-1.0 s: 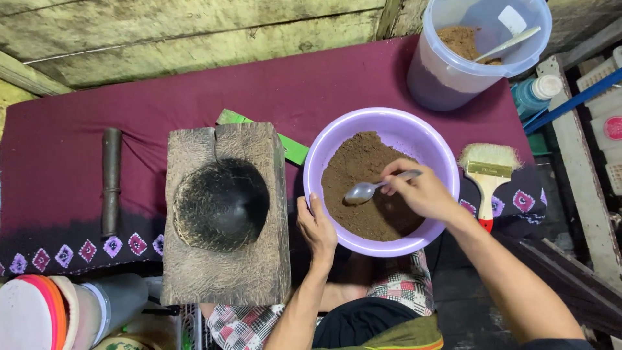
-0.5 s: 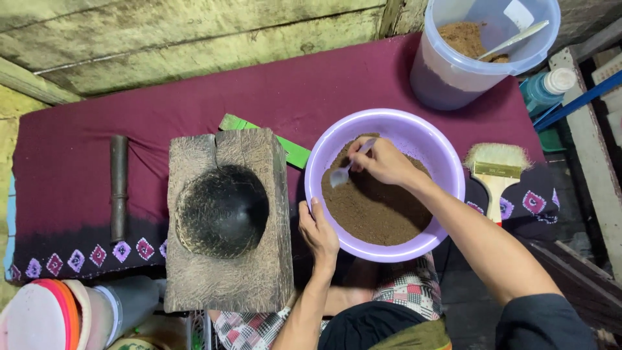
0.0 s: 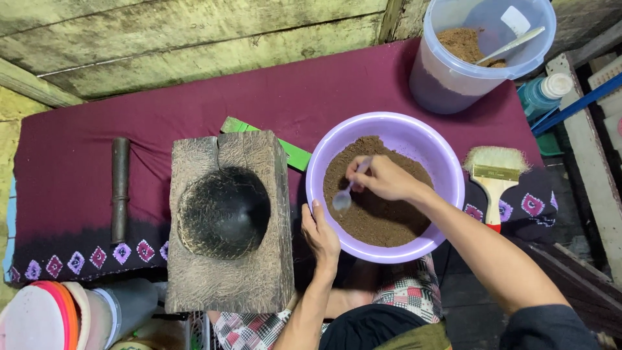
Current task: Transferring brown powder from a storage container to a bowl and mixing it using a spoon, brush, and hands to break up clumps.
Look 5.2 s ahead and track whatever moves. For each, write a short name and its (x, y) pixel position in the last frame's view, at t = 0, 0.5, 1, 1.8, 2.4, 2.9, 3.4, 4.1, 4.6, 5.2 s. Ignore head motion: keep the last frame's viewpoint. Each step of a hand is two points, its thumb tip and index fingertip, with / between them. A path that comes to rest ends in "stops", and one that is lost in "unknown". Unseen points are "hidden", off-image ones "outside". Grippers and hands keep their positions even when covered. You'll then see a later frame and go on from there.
metal spoon: (353, 185) (353, 175) (392, 187) (419, 163) (422, 189) (425, 190) (418, 200) (454, 209) (427, 207) (448, 188)
left hand: (317, 204)/(319, 205) (318, 205)/(319, 203) (319, 211)/(331, 224) (351, 253)/(353, 238) (352, 253)/(361, 244) (353, 251)/(366, 252) (355, 250)/(350, 237) (361, 237)/(347, 225) (379, 251)/(355, 238) (331, 219)/(321, 204)
right hand: (354, 178)/(349, 184) (360, 166)/(356, 169) (407, 177)/(399, 177) (433, 159)/(427, 158) (429, 186)/(428, 181) (430, 195)/(428, 183) (419, 210)/(416, 199) (448, 218)/(452, 215) (426, 214)/(421, 215) (441, 190)/(441, 193)

